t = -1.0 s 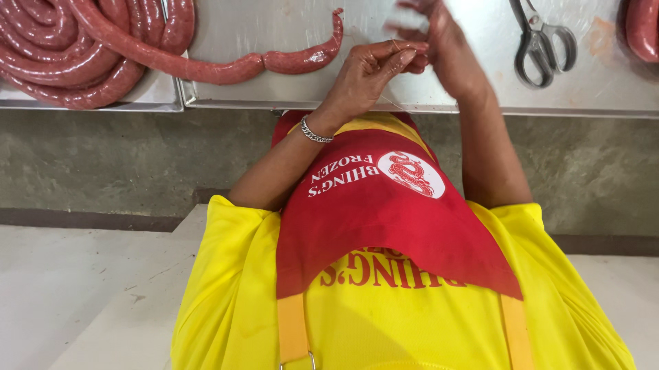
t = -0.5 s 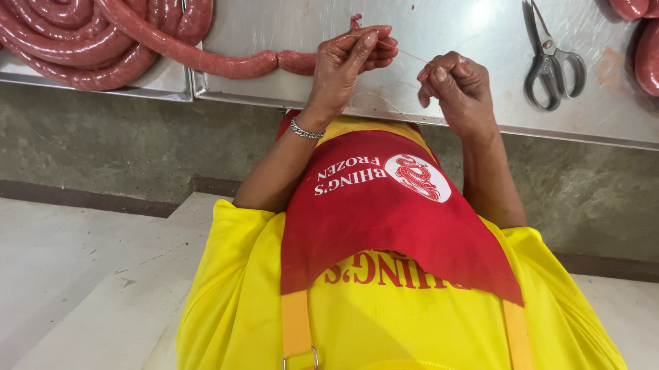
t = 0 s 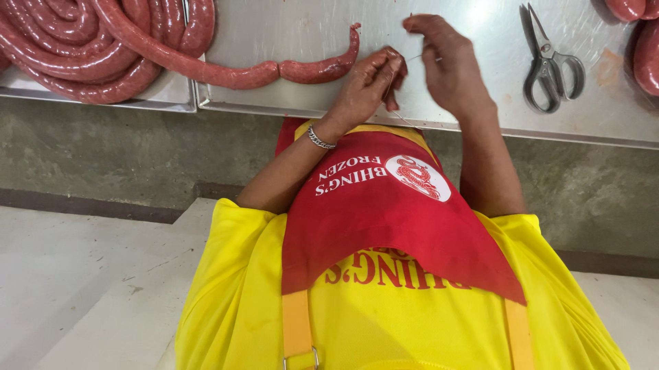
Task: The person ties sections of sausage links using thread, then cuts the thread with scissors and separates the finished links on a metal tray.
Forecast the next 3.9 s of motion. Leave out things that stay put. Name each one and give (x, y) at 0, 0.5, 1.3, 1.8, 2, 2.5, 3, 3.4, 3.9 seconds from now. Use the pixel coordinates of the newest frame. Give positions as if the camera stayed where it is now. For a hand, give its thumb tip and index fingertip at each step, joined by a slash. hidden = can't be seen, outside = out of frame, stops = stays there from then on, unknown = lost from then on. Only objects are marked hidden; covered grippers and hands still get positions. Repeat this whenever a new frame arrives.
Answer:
long red sausage rope: (237, 78) (237, 78) (198, 78) (250, 81) (254, 81) (214, 93) (291, 62) (211, 78) (275, 89)
thin white thread: (412, 59) (400, 68) (406, 106) stops
left hand: (397, 63)/(405, 66) (391, 62)/(399, 60) (286, 79)/(263, 44) (291, 85)/(260, 75) (313, 82)/(283, 72) (332, 63)/(324, 52) (296, 84)/(271, 68) (302, 94)/(287, 89) (295, 109)/(280, 93)
right hand: (422, 52)/(404, 30) (427, 78)/(430, 73) outside (309, 85)/(293, 29) (314, 107)/(293, 31) (335, 73)/(314, 14) (399, 20)/(393, 6) (299, 97)/(303, 78) (315, 77)/(329, 77)

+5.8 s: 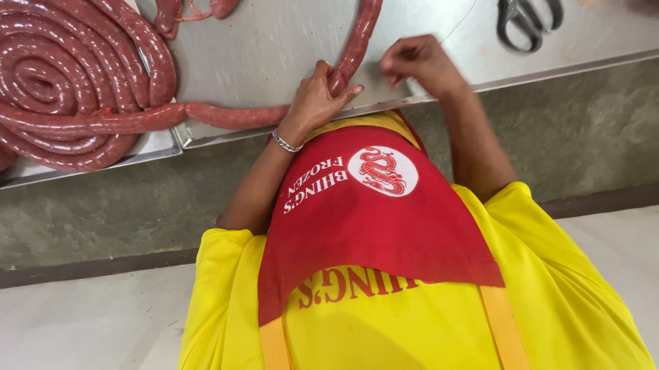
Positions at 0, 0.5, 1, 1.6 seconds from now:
long red sausage rope: (270, 116) (292, 111) (280, 116) (276, 118)
left hand: (357, 91)/(332, 76) (373, 82)/(349, 81) (367, 91)/(351, 88) (361, 103)/(345, 100)

